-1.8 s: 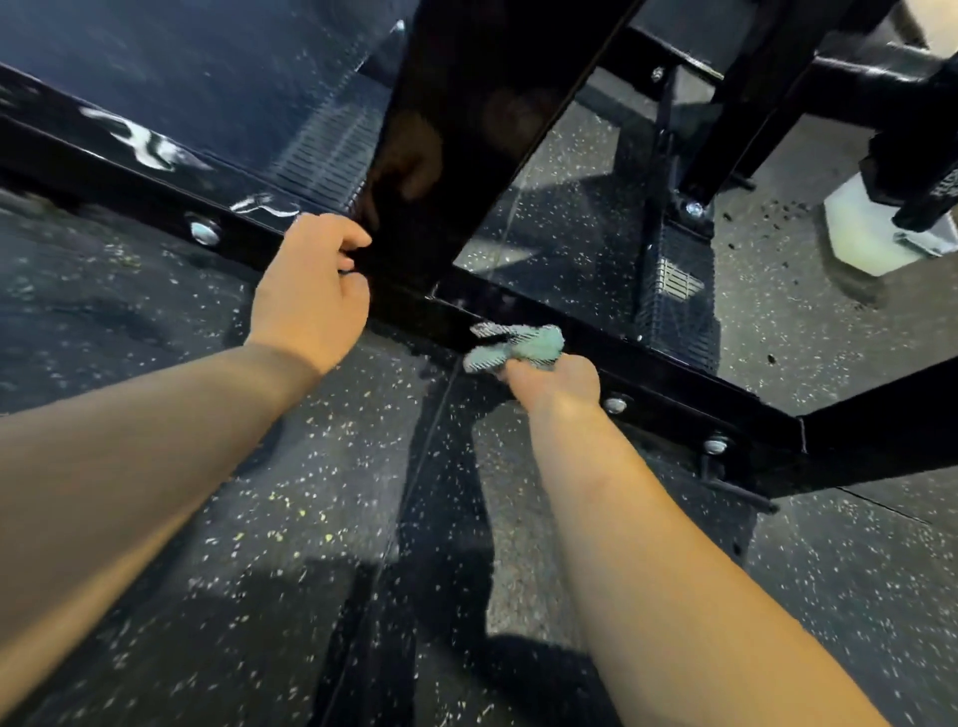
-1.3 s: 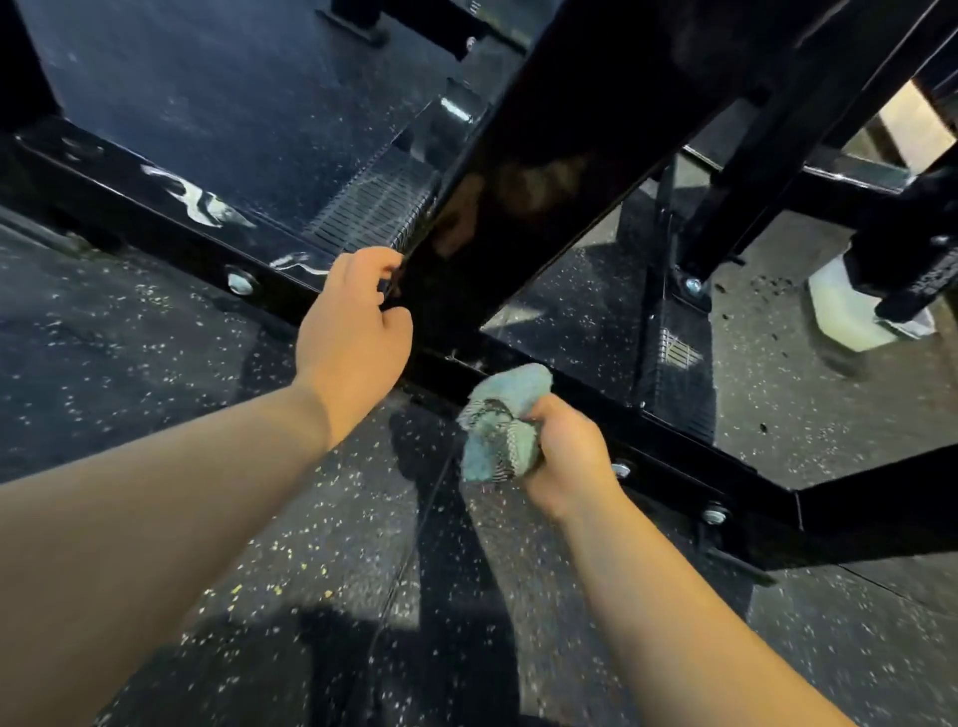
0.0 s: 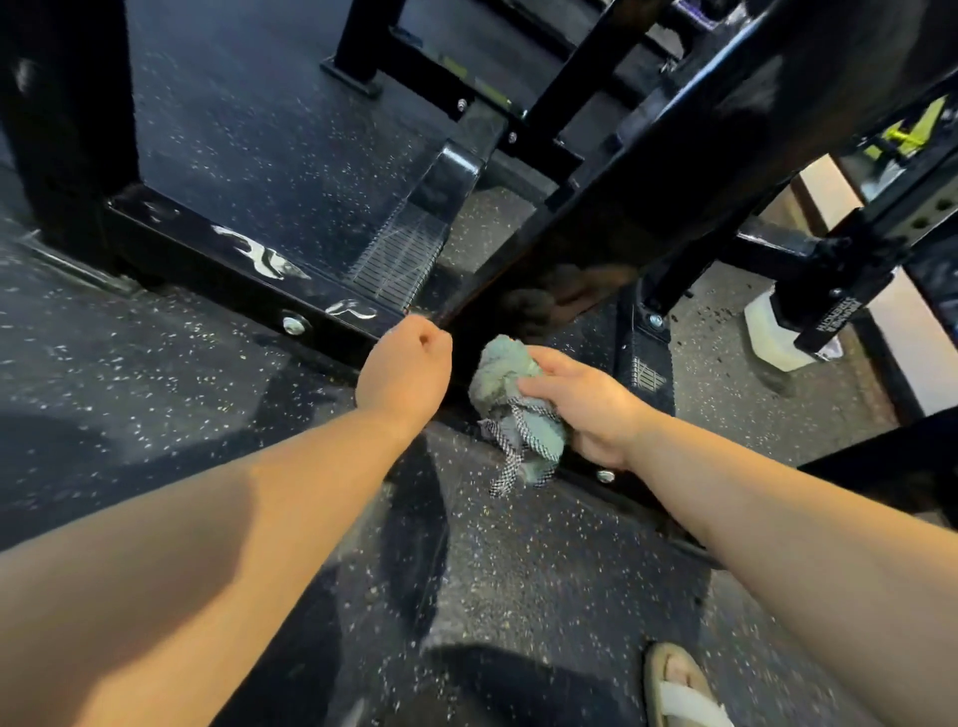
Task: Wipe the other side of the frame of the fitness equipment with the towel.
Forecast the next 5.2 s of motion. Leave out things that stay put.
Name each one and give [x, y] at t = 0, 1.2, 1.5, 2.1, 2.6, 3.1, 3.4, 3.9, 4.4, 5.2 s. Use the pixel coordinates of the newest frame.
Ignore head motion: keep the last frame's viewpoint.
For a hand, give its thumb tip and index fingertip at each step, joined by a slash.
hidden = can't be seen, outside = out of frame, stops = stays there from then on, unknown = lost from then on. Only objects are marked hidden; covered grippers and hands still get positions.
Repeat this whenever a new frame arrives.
teal cleaning towel: [515, 405] [327, 316] [337, 280] [355, 308] [316, 298] [269, 277] [211, 243] [212, 240] [269, 270] [394, 350]
left hand: [440, 326]/[445, 333] [314, 294]/[326, 300] [173, 267]/[203, 242] [115, 190]/[2, 132] [89, 208]/[4, 138] [64, 206]/[17, 136] [66, 206]/[14, 140] [82, 213]/[52, 165] [150, 237]/[162, 202] [206, 263]/[231, 259]
right hand: [511, 389]/[494, 364] [333, 291]/[315, 298] [338, 237]/[356, 207] [280, 257]/[324, 247] [259, 277]/[293, 246] [203, 291]/[242, 215] [116, 233]/[150, 164] [118, 232]/[154, 171] [174, 257]/[197, 204] [323, 286]/[376, 277]

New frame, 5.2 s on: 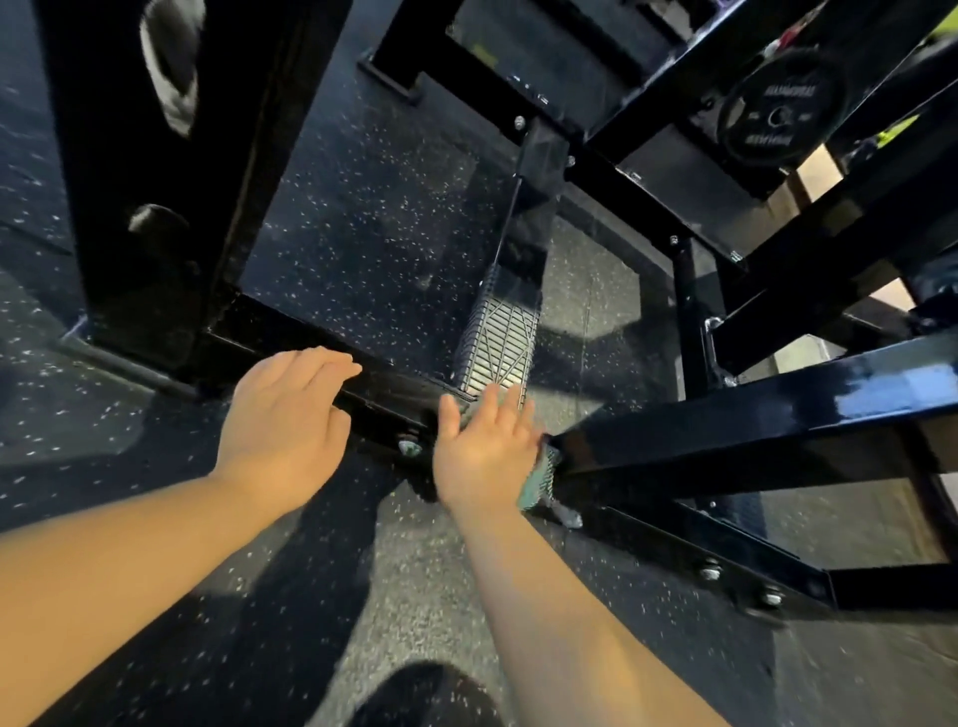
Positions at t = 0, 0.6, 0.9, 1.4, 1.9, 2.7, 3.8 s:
teal cleaning towel: [530, 474] [507, 434] [515, 468] [510, 449] [340, 350] [332, 349] [332, 347]
left hand: [332, 398]/[344, 374] [327, 436]/[335, 380] [332, 434]/[334, 378] [350, 414]/[352, 354] [161, 365]/[156, 307] [145, 351]/[144, 299] [157, 344]/[176, 315]
right hand: [446, 399]/[493, 376] [461, 402]/[500, 372] [454, 445]/[504, 404] [470, 416]/[500, 381] [218, 335]/[257, 263] [188, 340]/[269, 252] [208, 341]/[267, 259]

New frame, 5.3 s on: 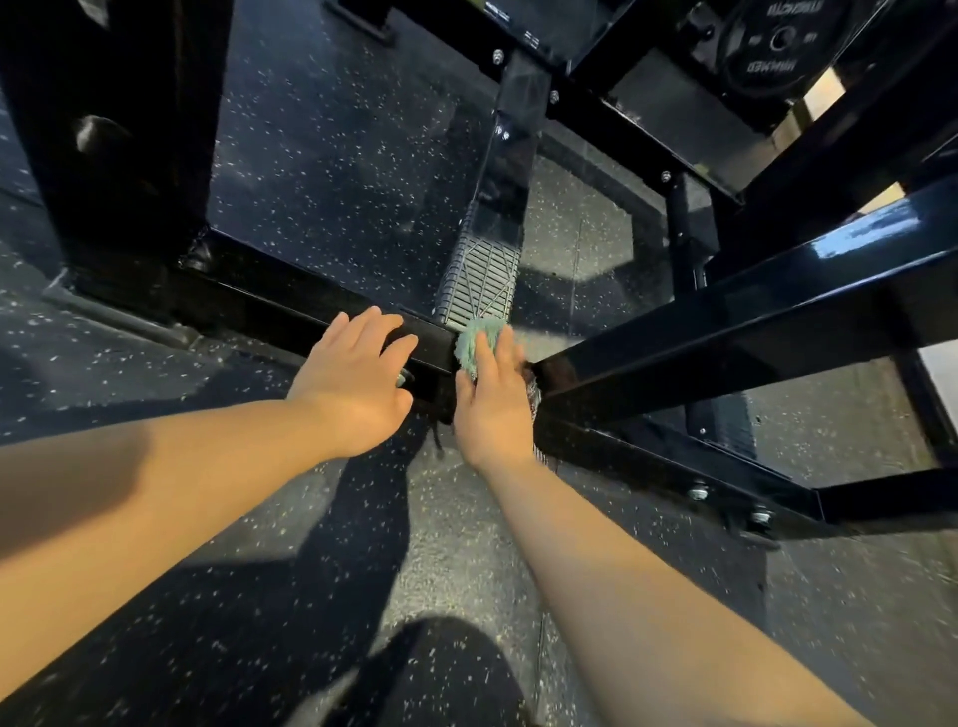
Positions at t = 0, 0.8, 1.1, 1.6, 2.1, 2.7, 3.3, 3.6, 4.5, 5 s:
teal cleaning towel: [482, 349] [449, 333] [430, 325] [490, 341] [829, 183] outside outside outside [704, 324] [691, 320]
left hand: [407, 373]/[413, 314] [333, 311]/[344, 268] [325, 320]/[343, 281] [466, 298]/[461, 316] [657, 289]/[635, 314] outside outside outside [721, 292]/[722, 279] [688, 300]/[704, 291]
right hand: [463, 367]/[483, 327] [476, 326]/[462, 284] [353, 354]/[401, 295] [505, 374]/[485, 360] [857, 216]/[831, 192] [915, 232]/[909, 139] outside outside [907, 311]/[864, 284] [751, 362]/[713, 357]

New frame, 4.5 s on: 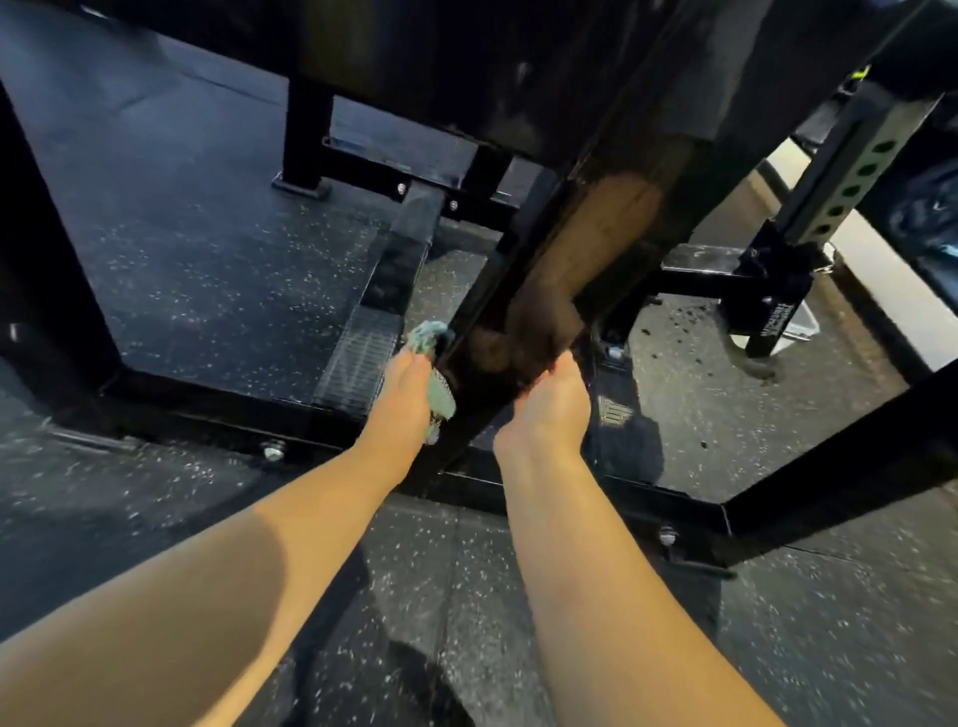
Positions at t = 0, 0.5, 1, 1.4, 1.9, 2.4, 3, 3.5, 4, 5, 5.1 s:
teal cleaning towel: [431, 375] [426, 373] [422, 378] [493, 272] [445, 202] outside outside outside outside outside outside
left hand: [427, 351]/[445, 340] [415, 360]/[431, 351] [415, 377]/[435, 365] [489, 249]/[501, 231] [433, 142]/[490, 111] outside outside outside outside outside outside
right hand: [554, 340]/[527, 325] [500, 396]/[484, 396] [508, 391]/[497, 397] [503, 401]/[488, 397] [523, 154]/[590, 108] outside outside outside outside [123, 5]/outside outside

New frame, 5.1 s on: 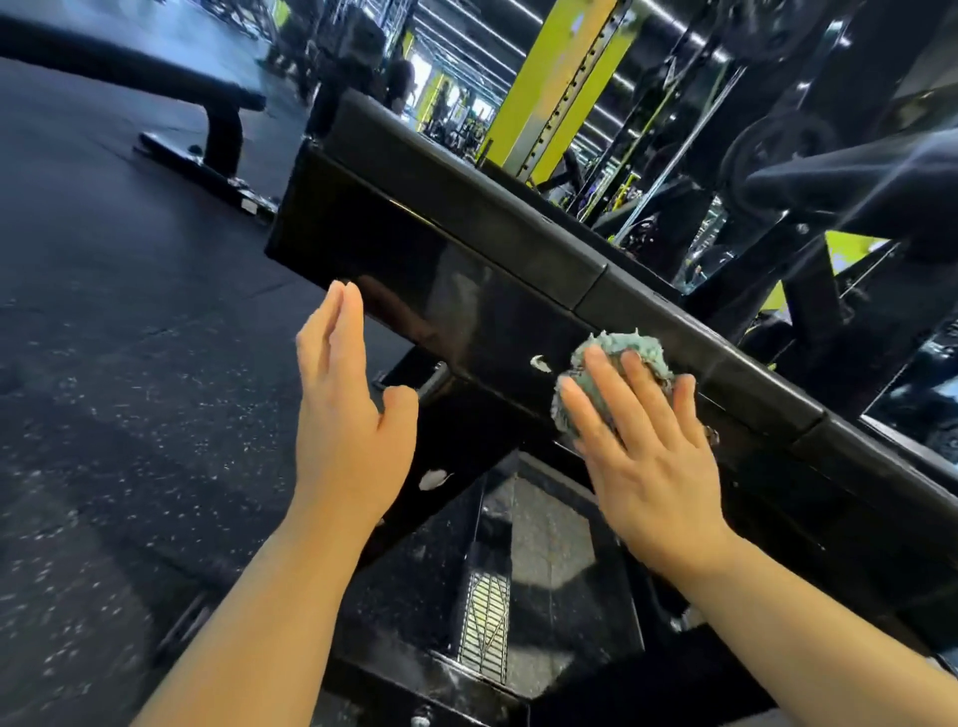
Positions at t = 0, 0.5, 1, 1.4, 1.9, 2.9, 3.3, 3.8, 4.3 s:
teal cleaning towel: [614, 384] [616, 395] [546, 374] [338, 210] [510, 316] [875, 545] [911, 579] [952, 598] outside
left hand: [383, 378]/[347, 277] [337, 347]/[287, 250] [331, 342]/[282, 240] [331, 335]/[263, 229] [450, 377]/[437, 301] [663, 524]/[668, 475] [702, 560]/[720, 507] [831, 575]/[835, 539] [844, 554]/[842, 511]
right hand: [595, 431]/[564, 359] [604, 448]/[560, 380] [566, 425]/[495, 366] [346, 298]/[284, 219] [483, 383]/[468, 307] [795, 537]/[871, 504] [822, 566]/[900, 537] [876, 568]/outside outside

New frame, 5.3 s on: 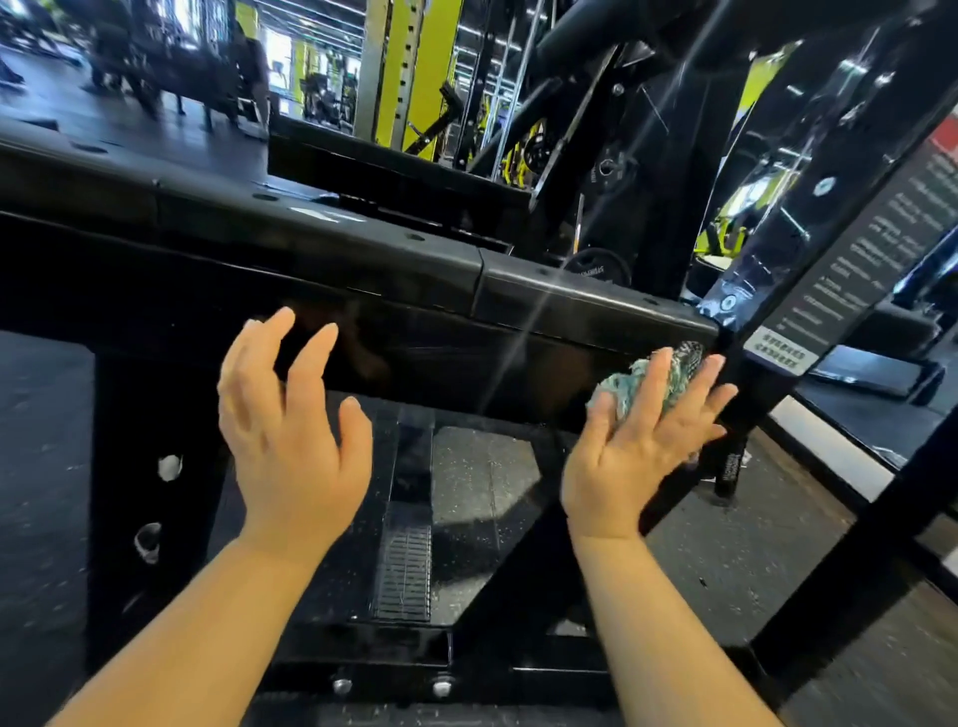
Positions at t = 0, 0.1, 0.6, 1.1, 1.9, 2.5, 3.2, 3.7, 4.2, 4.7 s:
teal cleaning towel: [647, 390] [595, 376] [547, 362] [441, 328] [320, 303] [277, 288] [205, 309] [284, 349] [248, 279] [136, 296]
left hand: [338, 387]/[315, 327] [334, 387]/[311, 324] [182, 371]/[135, 300] [118, 375]/[64, 304] outside outside outside outside [137, 344]/[137, 266] [99, 347]/[65, 278]
right hand: [619, 381]/[669, 349] [549, 365]/[612, 332] [501, 352]/[560, 310] [396, 356]/[409, 289] [278, 338]/[266, 267] [248, 322]/[229, 248] [222, 348]/[94, 297] [317, 389]/[183, 347] [283, 277]/[200, 213] [145, 357]/[80, 290]

